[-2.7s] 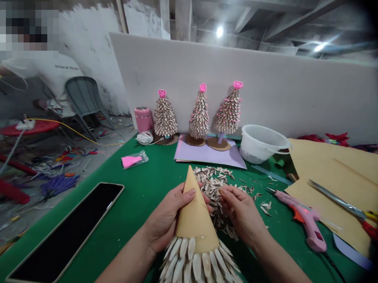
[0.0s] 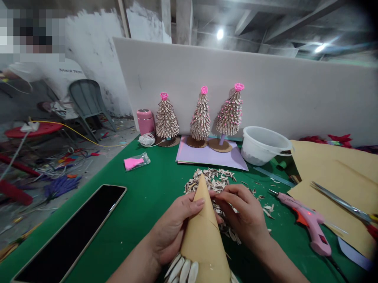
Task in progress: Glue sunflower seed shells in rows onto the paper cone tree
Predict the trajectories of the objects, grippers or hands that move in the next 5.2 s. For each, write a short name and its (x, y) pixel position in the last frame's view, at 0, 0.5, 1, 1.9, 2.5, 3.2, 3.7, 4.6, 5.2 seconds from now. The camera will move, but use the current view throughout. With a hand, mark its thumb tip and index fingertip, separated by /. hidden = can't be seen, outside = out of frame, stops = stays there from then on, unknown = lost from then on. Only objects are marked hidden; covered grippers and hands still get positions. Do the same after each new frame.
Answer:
paper cone partly covered with seed shells: (204, 254) (189, 231) (182, 234) (181, 237) (182, 237) (182, 237) (182, 236) (188, 244) (189, 244)
sunflower seed shell: (227, 195) (231, 198) (202, 236) (198, 242) (198, 242) (197, 242) (197, 241) (201, 250) (202, 250)
left hand: (206, 199)/(214, 194) (186, 180)/(189, 175) (184, 181)/(186, 174) (187, 183)/(189, 178) (189, 183)/(191, 177) (189, 183)/(192, 178) (188, 183)/(190, 177) (194, 188)/(196, 184) (195, 188)/(197, 184)
right hand: (221, 200)/(215, 198) (238, 211)/(237, 210) (216, 247)/(205, 248) (210, 258)/(201, 259) (210, 252)/(204, 259) (211, 251)/(205, 260) (211, 250)/(199, 251) (213, 262)/(201, 256) (211, 271)/(203, 258)

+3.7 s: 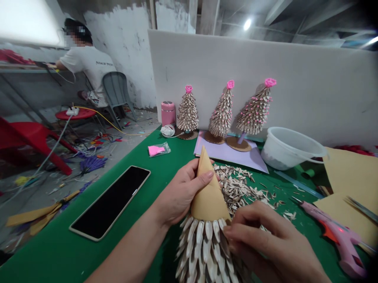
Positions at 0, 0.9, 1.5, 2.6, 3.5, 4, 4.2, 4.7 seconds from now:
paper cone partly covered with seed shells: (209, 218) (213, 226) (214, 226) (214, 227) (208, 215) (211, 207) stops
sunflower seed shell: (222, 226) (227, 234) (227, 234) (227, 235) hidden hidden hidden hidden
left hand: (217, 171)/(215, 167) (222, 177)/(221, 174) (222, 177)/(222, 174) (222, 178)/(222, 175) (212, 171)/(215, 169) stops
right hand: (235, 236)/(225, 235) (237, 248)/(228, 238) (236, 255)/(229, 241) (235, 251)/(226, 243) (272, 176)/(268, 173) (241, 187)/(240, 184) (238, 189)/(238, 187) (255, 183)/(252, 180)

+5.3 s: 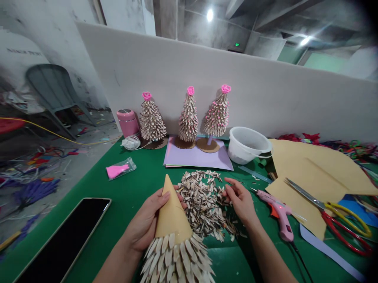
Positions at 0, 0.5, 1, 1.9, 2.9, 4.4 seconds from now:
paper cone partly covered with seed shells: (174, 237) (173, 239) (169, 241) (171, 237) (175, 251) (154, 234)
sunflower seed shell: hidden hidden hidden (227, 191) (190, 202) hidden
left hand: (174, 194)/(177, 189) (171, 194)/(176, 188) (166, 193)/(173, 184) (170, 193)/(174, 185) (174, 198)/(180, 190) (148, 187)/(158, 177)
right hand: (225, 186)/(223, 182) (248, 182)/(253, 175) (232, 191)/(233, 186) (227, 191)/(228, 187) (194, 206)/(188, 205) (197, 230)/(199, 237)

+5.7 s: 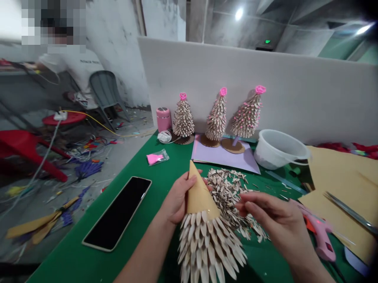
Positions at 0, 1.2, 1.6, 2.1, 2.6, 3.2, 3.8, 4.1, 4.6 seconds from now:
paper cone partly covered with seed shells: (203, 220) (204, 223) (204, 222) (204, 222) (203, 224) (203, 223) (206, 225) (221, 239) (246, 252)
sunflower seed shell: (239, 204) (215, 224) (215, 224) (215, 225) (213, 227) (213, 227) hidden hidden hidden
left hand: (198, 176)/(200, 173) (203, 181)/(203, 175) (203, 181)/(203, 174) (203, 181)/(204, 174) (203, 181)/(204, 174) (203, 181)/(204, 175) (202, 181)/(205, 175) (223, 190)/(229, 186) (254, 200)/(256, 197)
right hand: (246, 207)/(241, 198) (223, 234)/(217, 232) (223, 233)/(216, 232) (223, 234)/(216, 234) (220, 236)/(213, 236) (221, 235)/(213, 234) (253, 211)/(245, 197) (235, 183)/(224, 180) (243, 181)/(227, 179)

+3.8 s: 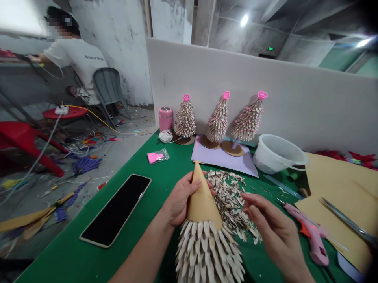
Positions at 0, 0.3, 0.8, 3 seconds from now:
paper cone partly covered with seed shells: (205, 224) (220, 238) (244, 252) (212, 210)
left hand: (203, 181)/(205, 175) (223, 190)/(229, 187) (253, 201)/(255, 199) (213, 178)/(213, 178)
right hand: (251, 212)/(244, 198) (235, 185)/(224, 181) (243, 182)/(228, 180) (314, 238)/(322, 245)

